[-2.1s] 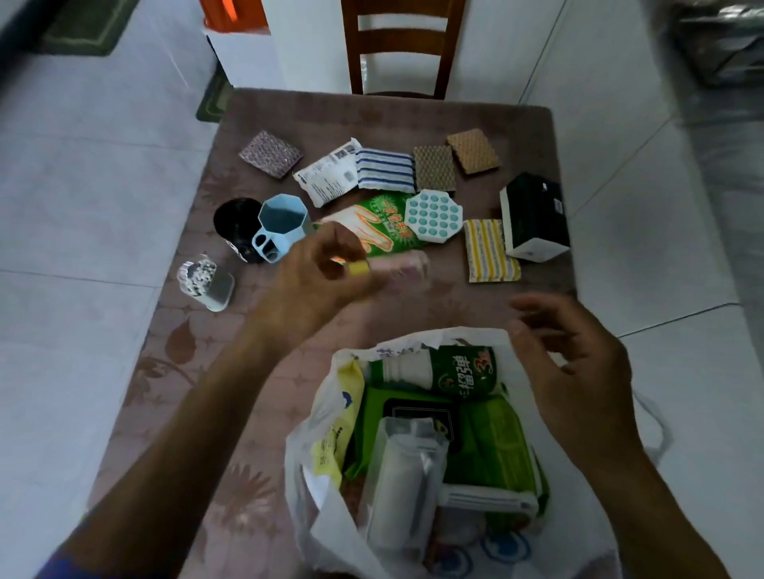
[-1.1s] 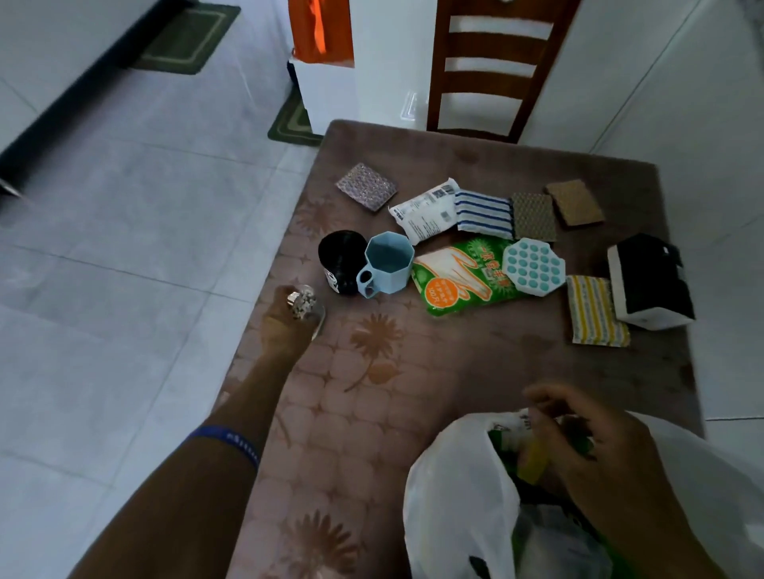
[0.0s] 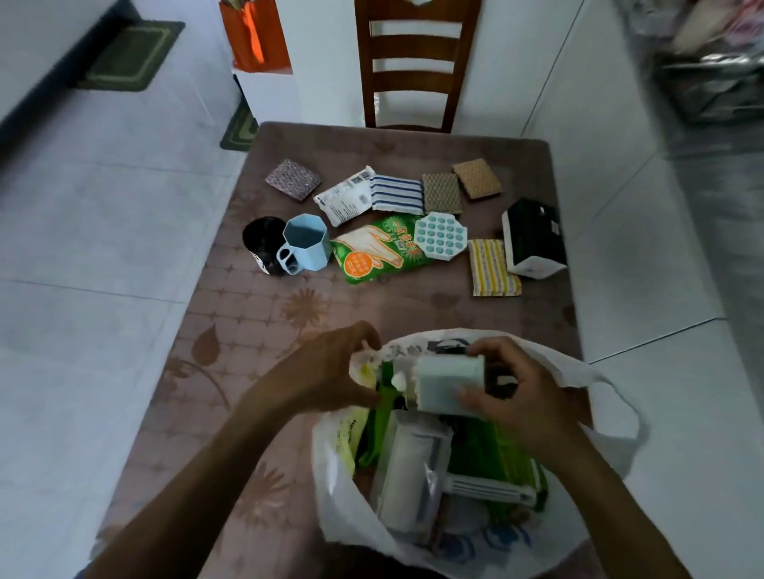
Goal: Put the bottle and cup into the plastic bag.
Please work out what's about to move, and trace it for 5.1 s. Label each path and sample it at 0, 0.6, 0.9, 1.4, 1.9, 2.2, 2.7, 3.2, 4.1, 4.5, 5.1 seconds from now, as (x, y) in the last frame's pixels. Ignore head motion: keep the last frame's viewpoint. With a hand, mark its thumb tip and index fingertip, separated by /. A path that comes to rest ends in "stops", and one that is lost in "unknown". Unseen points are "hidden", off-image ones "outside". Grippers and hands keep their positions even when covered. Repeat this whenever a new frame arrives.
pale green cotton swab container: (439, 383) (391, 380) stops
light blue mug: (306, 244) (306, 244) (308, 246) (471, 328) (533, 448) (510, 435) stops
black cup: (265, 244) (265, 244) (265, 244) (265, 244) (265, 244) (265, 244) (274, 239) (324, 258) (518, 503) (494, 475) (503, 514)
white plastic bag: (460, 454) (449, 429) (460, 441) (451, 476) (433, 447) (447, 444) (447, 444) (447, 444) (449, 434) (441, 442) (432, 434)
left hand: (384, 396)/(381, 352) (322, 273)/(318, 258) (312, 265)/(310, 255) (446, 324)/(442, 329) (524, 414)/(522, 401) (446, 314)/(450, 308) (290, 263)/(267, 221) (335, 261)/(314, 229) (526, 524)/(494, 492) (498, 437)/(475, 419) (497, 531)/(531, 457)
right hand: (455, 389)/(467, 356) (420, 318)/(419, 327) (454, 337)/(447, 336) (551, 375)/(560, 371) (548, 332)/(541, 344) (505, 298)/(523, 274) (405, 305)/(411, 289) (421, 311)/(425, 293) (578, 345)/(573, 335) (563, 450)/(557, 424) (604, 567)/(601, 556)

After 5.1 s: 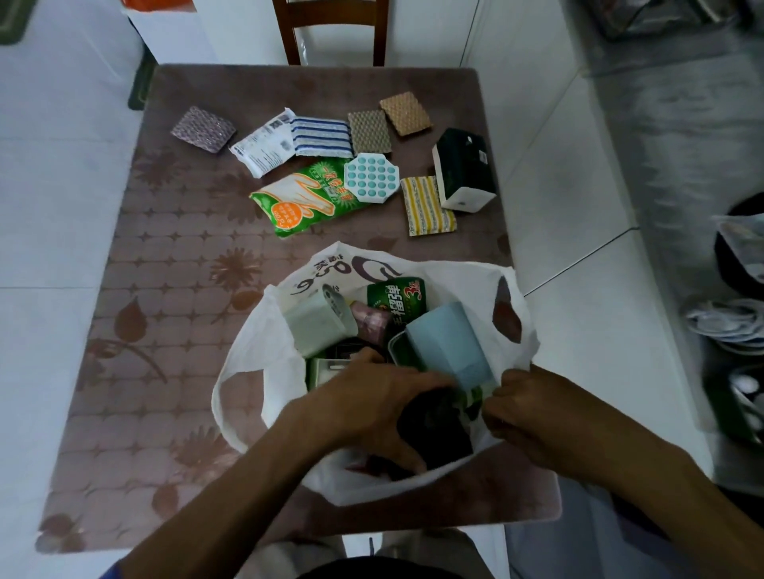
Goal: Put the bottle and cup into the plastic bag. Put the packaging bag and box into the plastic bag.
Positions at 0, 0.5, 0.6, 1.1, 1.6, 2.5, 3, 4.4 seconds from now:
light blue mug: (445, 347) (445, 338) (442, 348) (450, 330) stops
green pack of disposable gloves: (303, 197) (303, 197) (303, 197) (304, 193) (305, 172) (361, 364) (365, 372) (365, 372)
dark tissue box: (463, 171) (463, 171) (463, 171) (463, 171) (463, 171) (463, 171) (463, 171) (366, 220)
white plastic bag: (376, 372) (394, 376) (394, 376) (394, 376) (394, 376) (388, 379) (389, 370) (389, 370)
left hand: (429, 444)/(458, 373) (424, 361)/(427, 329) (374, 288)/(375, 273) (296, 213)/(284, 223) (280, 207)/(285, 191) (242, 308)/(227, 329) (323, 175)/(313, 184) (368, 199)/(325, 152)
right hand: (525, 456)/(519, 446) (442, 382)/(428, 372) (397, 336)/(386, 322) (330, 214)/(327, 204) (334, 192)/(327, 201) (377, 339)/(387, 287) (395, 193)/(402, 180) (432, 348)/(440, 302)

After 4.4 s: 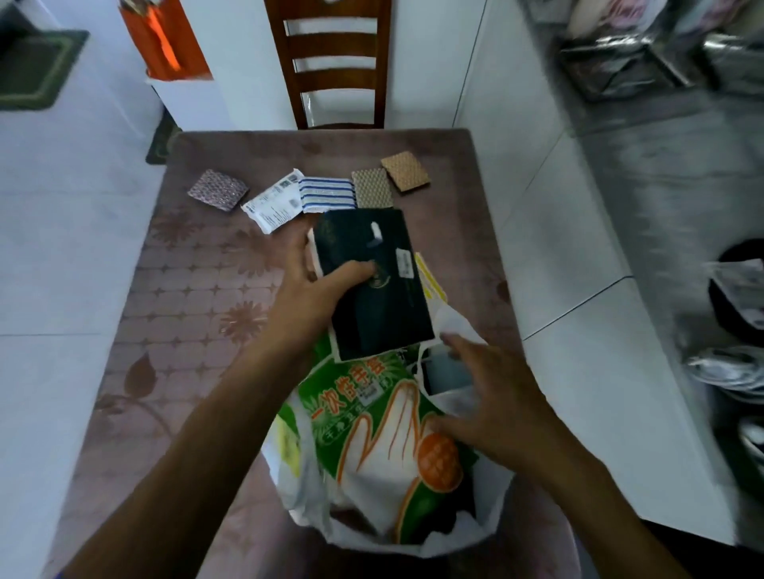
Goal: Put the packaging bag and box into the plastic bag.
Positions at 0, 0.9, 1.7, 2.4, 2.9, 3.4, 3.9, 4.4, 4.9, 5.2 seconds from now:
dark tissue box: (370, 283) (416, 327) (432, 342) (415, 341) (390, 310) stops
yellow striped scouring pad: (430, 281) (430, 281) (430, 281) (430, 281) (430, 281) (430, 281) (407, 274) (365, 301) (302, 428) (302, 425)
white plastic bag: (394, 436) (388, 431) (386, 429) (384, 425) (376, 428) (368, 412) (366, 368) (398, 418) (418, 414) (403, 408)
left hand: (373, 272)/(332, 228) (415, 363)/(387, 307) (412, 376)/(438, 314) (442, 372)/(434, 296) (277, 387)/(272, 364) (233, 349)/(240, 339) (325, 310)/(321, 342) (256, 288)/(251, 342) (236, 323)/(207, 383) (236, 221)/(250, 237)
right hand: (437, 410)/(443, 362) (508, 367)/(497, 369) (522, 341)/(501, 342) (486, 314)/(469, 309) (471, 308)/(461, 316) (463, 258)/(488, 281) (407, 299)/(422, 276) (358, 312)/(344, 288) (262, 370)/(301, 350) (316, 213)/(333, 213)

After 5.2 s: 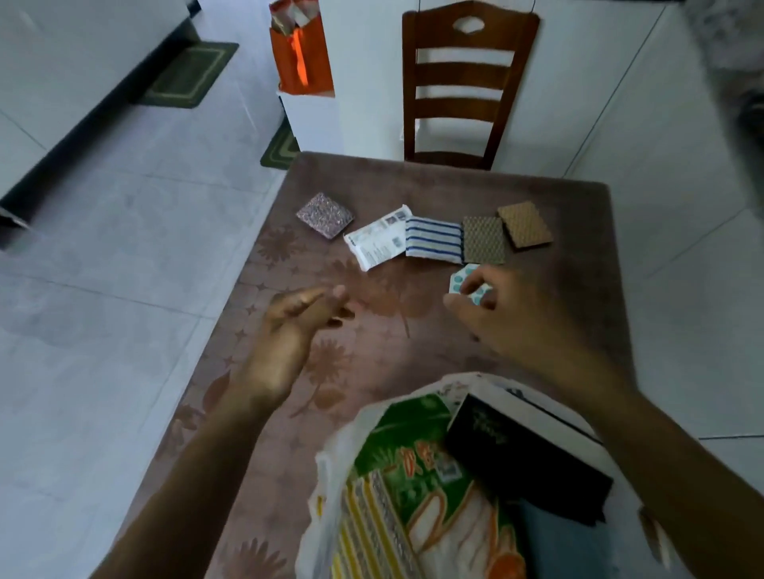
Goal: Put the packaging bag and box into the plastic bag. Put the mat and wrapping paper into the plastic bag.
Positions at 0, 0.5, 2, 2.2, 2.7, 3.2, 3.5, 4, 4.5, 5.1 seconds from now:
blue striped scouring pad: (433, 240) (434, 233) (414, 242) (411, 240) (379, 250) (317, 251) (286, 340) (349, 449) (438, 472) outside
olive woven scouring pad: (483, 240) (479, 235) (431, 269) (429, 270) (407, 308) (372, 319) (391, 412) (450, 548) (422, 433) outside
tan woven scouring pad: (524, 224) (524, 224) (499, 214) (462, 232) (410, 261) (362, 261) (360, 340) (469, 560) outside hidden
octagonal mat with teal dots: (470, 285) (470, 285) (470, 285) (470, 285) (481, 287) (491, 281) outside outside outside outside
white plastic bag: (477, 495) (477, 495) (477, 495) (477, 495) (477, 495) (477, 495) (477, 495) (477, 495) (460, 487) (458, 491)
left hand: (356, 290)/(365, 307) (424, 243)/(421, 224) (428, 260)/(421, 253) (428, 255)/(420, 253) (418, 273)/(402, 261) (374, 275)/(363, 271) (369, 346)/(379, 315) (457, 506)/(433, 420) (541, 558)/(463, 445) outside/(454, 574)
right hand: (444, 292)/(462, 293) (481, 233)/(500, 220) (496, 231)/(507, 235) (467, 241)/(466, 244) (480, 289)/(504, 262) (512, 288)/(511, 280) (645, 526)/(640, 480) outside outside (671, 525)/(621, 532)

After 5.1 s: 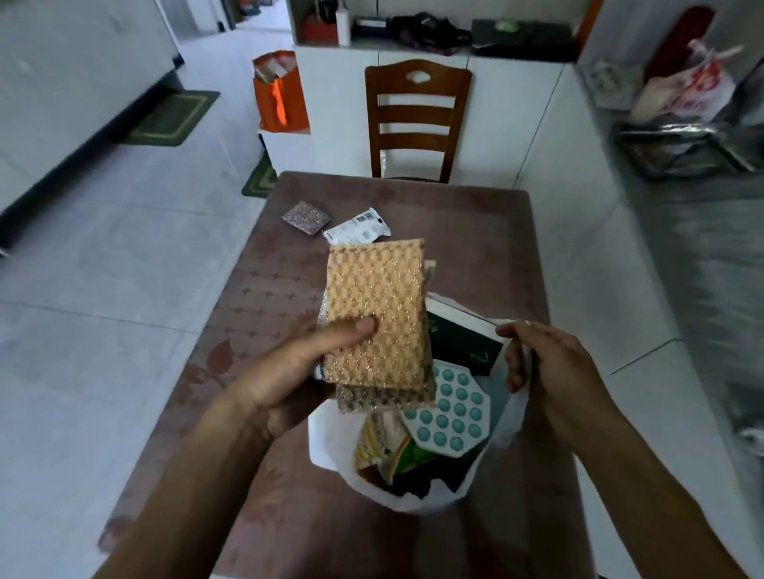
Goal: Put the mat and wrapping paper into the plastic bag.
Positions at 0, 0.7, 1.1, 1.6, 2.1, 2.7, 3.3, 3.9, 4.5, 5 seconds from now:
blue striped scouring pad: (325, 322) (149, 237) (201, 252) (271, 247) (313, 267) (312, 339) (303, 349) stops
olive woven scouring pad: (382, 396) (329, 332) (350, 281) (403, 388) (403, 388) (403, 388) (403, 388) (403, 388) (403, 388) (410, 341)
tan woven scouring pad: (376, 313) (273, 264) (332, 291) (382, 341) (365, 329) (365, 329) (376, 293) (419, 295) (386, 436) (376, 442)
white plastic bag: (418, 406) (411, 380) (396, 380) (396, 380) (396, 380) (394, 367) (393, 362) (399, 368) stops
left hand: (384, 337)/(390, 324) (343, 282)/(333, 252) (364, 304)/(361, 278) (314, 277)/(323, 267) (355, 299)/(360, 276) (310, 285)/(334, 280) (304, 293)/(327, 281) (340, 326)/(338, 313) (369, 462)/(374, 476) (378, 386)/(362, 365)
right hand: (514, 326)/(493, 340) (514, 306)/(516, 308) (393, 311)/(390, 290) (422, 340)/(426, 342) (419, 288)/(416, 273) (341, 359)/(359, 326) (390, 325)/(402, 322) (441, 307)/(447, 282) (396, 429)/(388, 421) (412, 340)/(436, 317)

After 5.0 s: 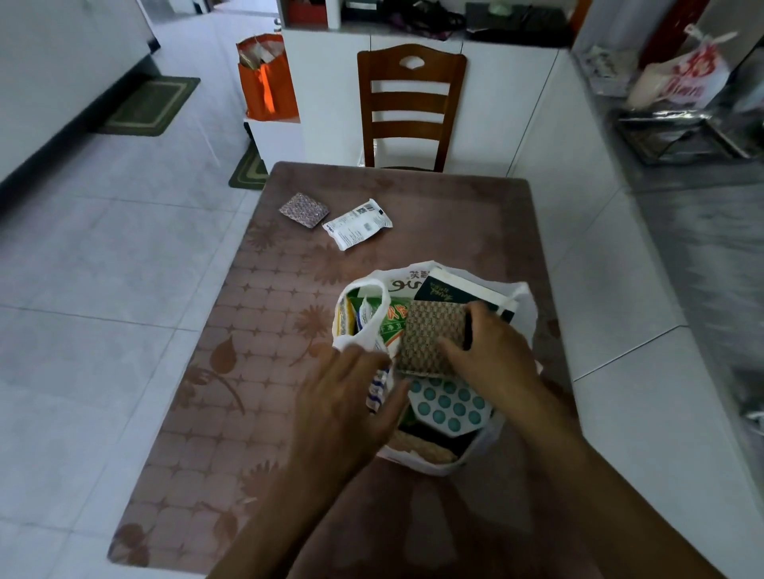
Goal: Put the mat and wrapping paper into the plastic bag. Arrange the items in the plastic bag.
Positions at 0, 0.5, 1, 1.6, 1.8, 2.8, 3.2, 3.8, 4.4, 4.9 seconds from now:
olive woven scouring pad: (431, 338) (398, 339) (386, 390) (392, 359) (403, 386) stops
purple glittery scouring pad: (304, 210) (304, 210) (304, 210) (304, 210) (304, 210) (304, 202) (299, 212) (300, 235) (434, 274) (460, 315)
white printed packet: (357, 224) (357, 224) (357, 224) (357, 224) (357, 224) (348, 215) (349, 229) (390, 220) (529, 265) (405, 314)
white plastic bag: (432, 364) (428, 368) (420, 370) (422, 369) (423, 367) hidden hidden (421, 375) stops
left hand: (408, 387)/(388, 365) (349, 363)/(339, 364) (331, 334)/(341, 356) (333, 314)/(348, 341) (330, 305)/(345, 340) (305, 221)/(301, 204) (321, 227)/(321, 203) (304, 218)/(301, 213) (434, 244)/(432, 207) (419, 283)/(421, 273)
right hand: (434, 336)/(457, 312) (409, 350)/(417, 332) (385, 359)/(406, 338) (360, 370)/(362, 375) (428, 297)/(422, 299) (360, 223)/(355, 215) (367, 231)/(359, 206) (392, 222)/(395, 213) (538, 284)/(519, 254) (482, 357)/(494, 330)

